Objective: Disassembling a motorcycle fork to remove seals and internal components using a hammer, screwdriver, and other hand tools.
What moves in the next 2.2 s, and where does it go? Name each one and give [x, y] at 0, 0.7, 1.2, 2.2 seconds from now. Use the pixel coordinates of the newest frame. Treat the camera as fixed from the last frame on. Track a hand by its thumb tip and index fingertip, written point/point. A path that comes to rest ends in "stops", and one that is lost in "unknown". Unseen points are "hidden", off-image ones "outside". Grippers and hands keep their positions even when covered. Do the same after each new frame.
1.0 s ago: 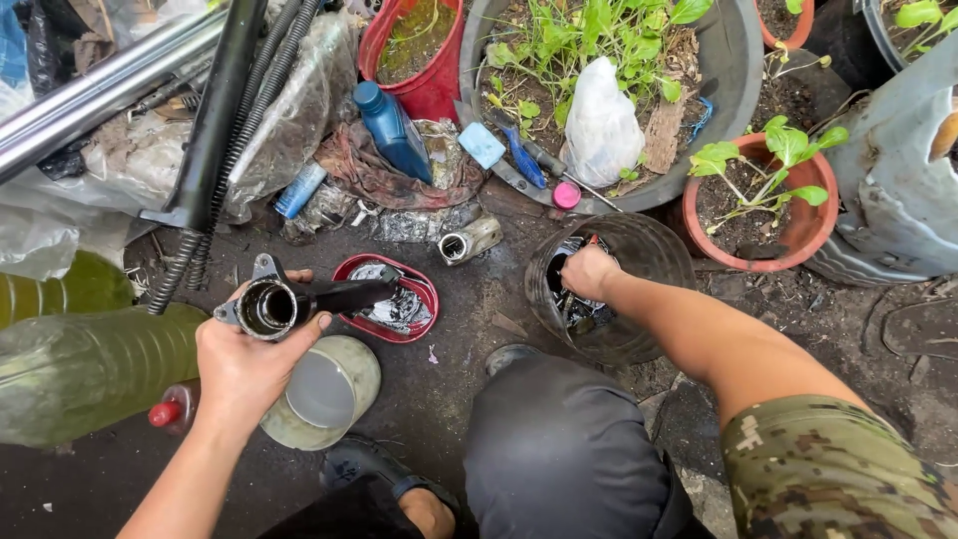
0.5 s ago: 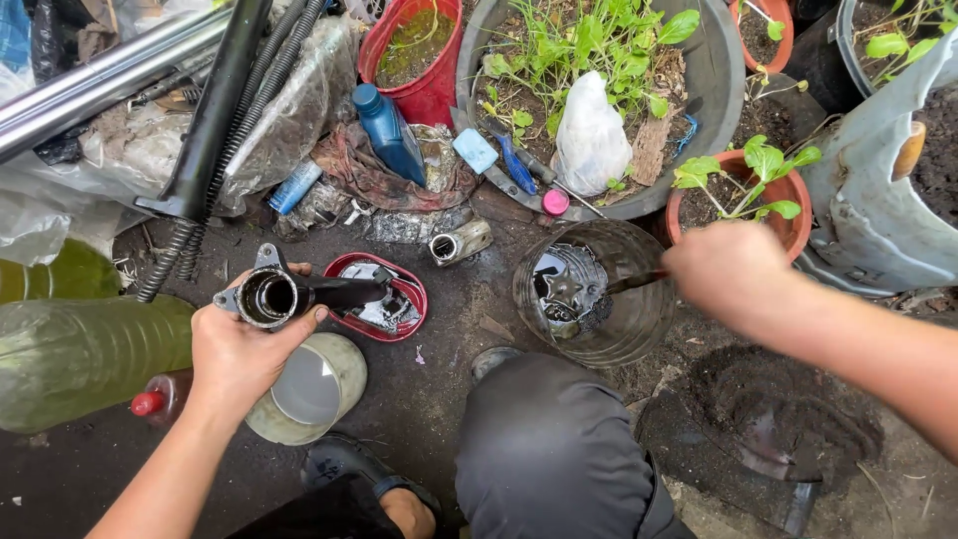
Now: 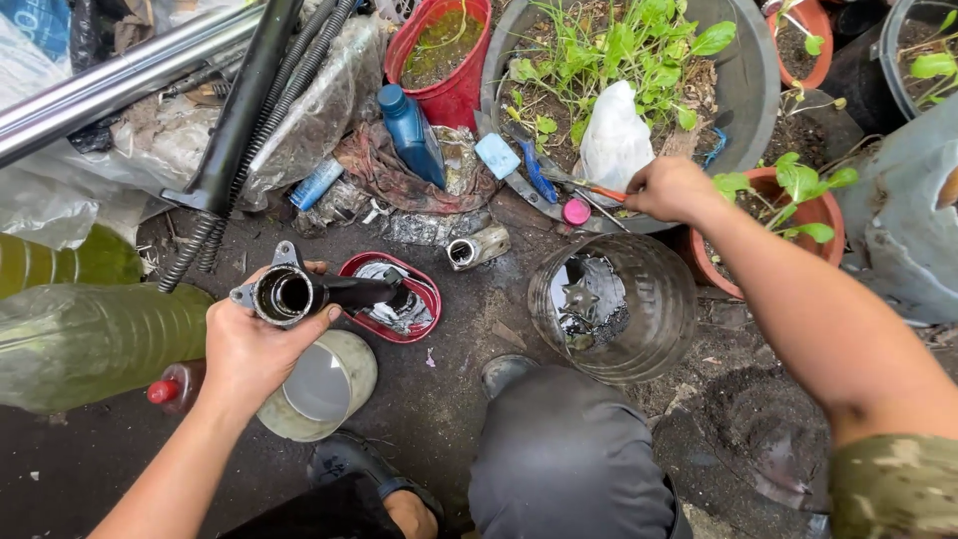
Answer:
left hand: [335, 315]/[317, 276] [325, 307]/[312, 264] [329, 295]/[316, 256] [336, 307]/[323, 267]
right hand: [629, 203]/[634, 195] [697, 271]/[681, 240] [659, 358]/[658, 324] [692, 345]/[688, 338]

